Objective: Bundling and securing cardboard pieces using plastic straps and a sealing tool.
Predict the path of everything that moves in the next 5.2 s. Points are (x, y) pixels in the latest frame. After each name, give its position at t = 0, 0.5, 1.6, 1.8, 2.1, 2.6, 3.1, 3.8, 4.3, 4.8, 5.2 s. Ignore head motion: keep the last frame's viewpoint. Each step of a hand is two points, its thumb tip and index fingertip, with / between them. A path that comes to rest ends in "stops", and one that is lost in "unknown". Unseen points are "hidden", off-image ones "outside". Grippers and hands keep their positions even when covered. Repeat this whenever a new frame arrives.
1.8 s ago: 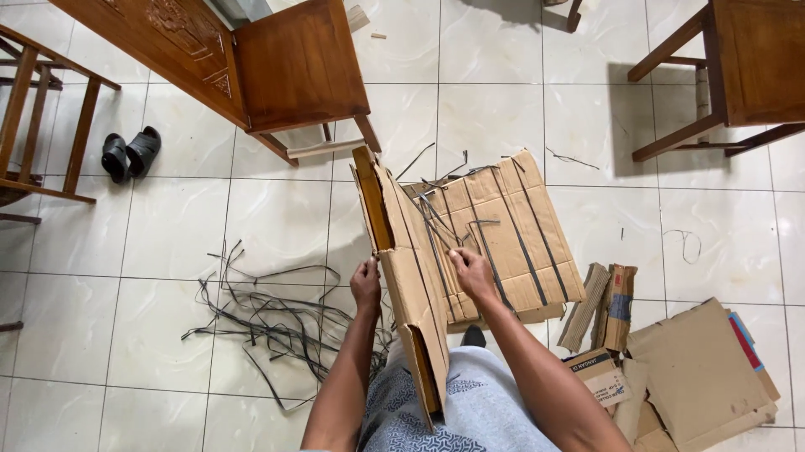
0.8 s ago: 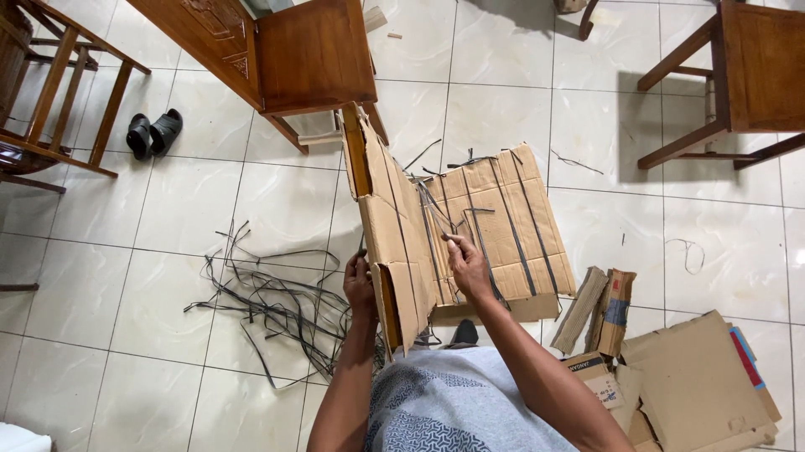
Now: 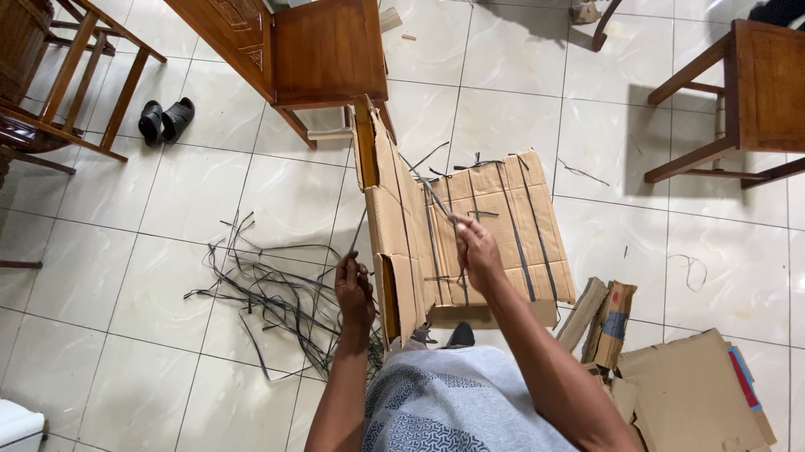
black plastic strap: (434, 197) (432, 255) (420, 335) (417, 349) (408, 367) (414, 366) (419, 359) (420, 356) (421, 360) (421, 368) (423, 374)
left hand: (350, 259)/(353, 251) (374, 297)/(381, 291) (417, 339)/(417, 336) (415, 342)/(415, 340) (397, 351)/(398, 351) (419, 359)/(419, 359) (423, 357)/(422, 354) (423, 360)/(426, 356) (423, 360)/(426, 348) stops
right hand: (461, 227)/(452, 215) (447, 283)/(437, 268) (431, 351)/(432, 356) (424, 363)/(426, 366) (420, 379)/(418, 378) (414, 392)/(416, 392) (418, 395)/(419, 386) (423, 381)/(424, 379) (426, 397)/(428, 396) (429, 414)/(432, 412) (439, 432)/(442, 430)

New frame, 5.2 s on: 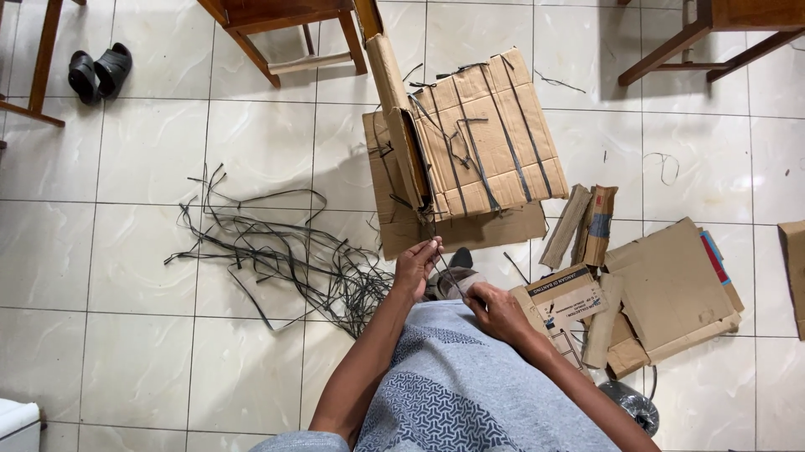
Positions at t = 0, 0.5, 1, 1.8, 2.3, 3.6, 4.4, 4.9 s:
black plastic strap: (443, 257) (446, 260) (443, 243) (434, 236) (432, 231) (428, 240) (425, 215) (421, 214)
left hand: (437, 242)/(437, 238) (444, 244)/(442, 241) (446, 248)/(444, 238) (433, 252)/(434, 254) (418, 230)/(431, 232) (410, 239)/(413, 245) (389, 222)/(384, 238) (375, 214)/(373, 224)
right hand: (467, 302)/(468, 301) (470, 292)/(470, 289) (446, 253)/(445, 244) (444, 247)/(438, 242) (439, 245)/(441, 246) (445, 245)/(446, 240) (463, 214)/(462, 211) (462, 213)/(461, 210)

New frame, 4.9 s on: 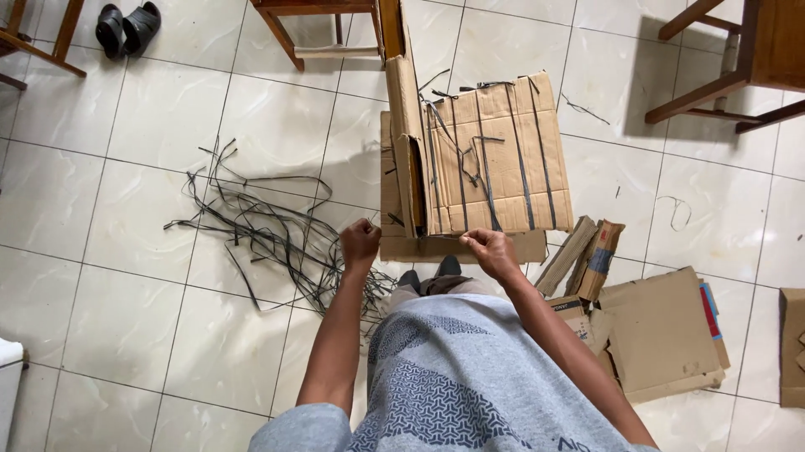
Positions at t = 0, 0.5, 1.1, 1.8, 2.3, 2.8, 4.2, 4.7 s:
black plastic strap: (421, 236) (430, 232) (428, 230) (435, 235) (436, 235) (435, 230) stops
left hand: (375, 229)/(372, 238) (374, 221)/(377, 242) (401, 212)/(403, 220) (423, 236)/(416, 238) (429, 234)/(417, 238) (428, 234)/(423, 234) (429, 254)/(433, 249) (420, 233)/(429, 238)
right hand: (463, 242)/(462, 239) (464, 247)/(463, 244) (465, 249)/(464, 247) (464, 256)/(463, 254) (460, 265)/(461, 262) (448, 242)/(447, 237) (445, 244)/(443, 238) (440, 241)/(443, 240)

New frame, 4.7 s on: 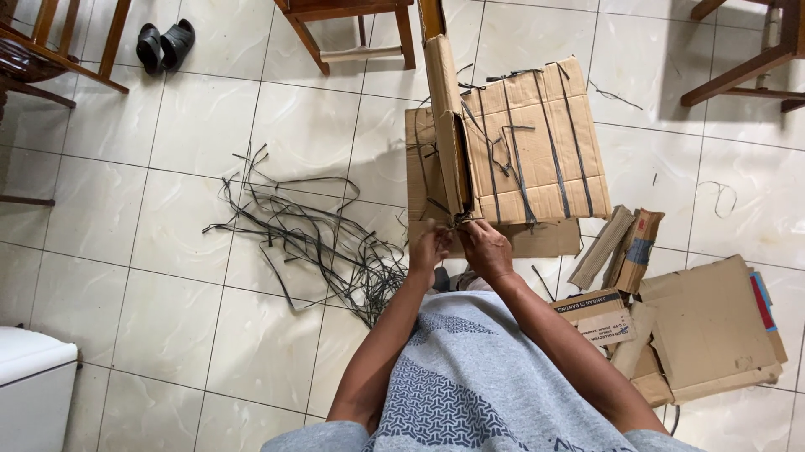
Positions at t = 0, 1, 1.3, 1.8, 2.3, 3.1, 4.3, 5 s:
black plastic strap: (458, 221) (459, 221) (457, 219) (458, 218) (455, 224) (451, 228) (445, 240) (445, 235)
left hand: (439, 226)/(447, 231) (454, 228)/(457, 229) (456, 230)/(455, 228) (454, 230)/(454, 227) (441, 226)/(446, 229) (426, 215)/(423, 215) (407, 206)/(404, 200) (456, 242)/(454, 244)
right hand: (459, 234)/(462, 232) (464, 234)/(465, 229) (464, 236)/(466, 234) (461, 235)/(463, 231) (464, 233)/(465, 230) (473, 242)/(473, 240) (479, 262)/(472, 257) (481, 275)/(479, 276)

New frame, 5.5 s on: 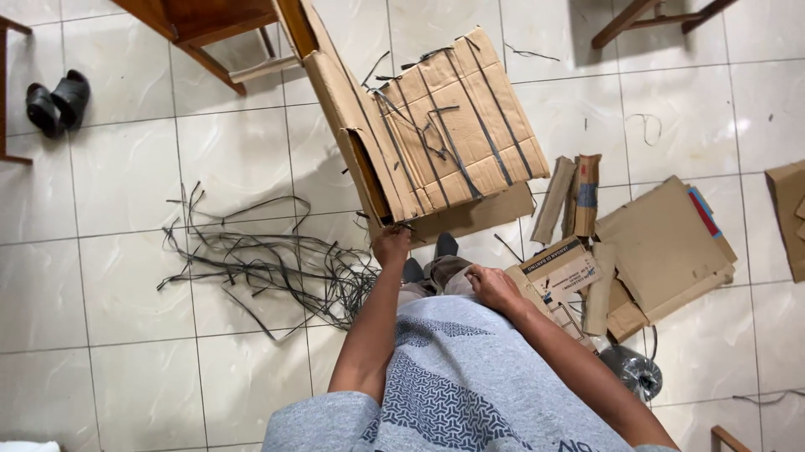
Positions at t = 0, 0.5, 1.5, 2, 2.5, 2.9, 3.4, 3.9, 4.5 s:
black plastic strap: (400, 226) (398, 222) (408, 162) stops
black plastic strap with bent end: (449, 139) (449, 139) (449, 139) (449, 139) (460, 140) (465, 145) (497, 139) (468, 127) (479, 132)
left hand: (408, 230)/(405, 233) (405, 227)/(394, 234) (421, 304)/(420, 305) (457, 294)/(456, 296) (453, 310)/(452, 311) (441, 322)/(440, 321) (453, 260)/(403, 248) (413, 223)/(402, 213) (410, 209)/(401, 204)
right hand: (469, 278)/(467, 277) (472, 287)/(469, 285) (500, 231)/(499, 226) (485, 196)/(479, 185) (477, 196)/(469, 189) (487, 191)/(482, 187) (503, 180)/(500, 173) (470, 170)/(468, 161) (477, 176)/(476, 168)

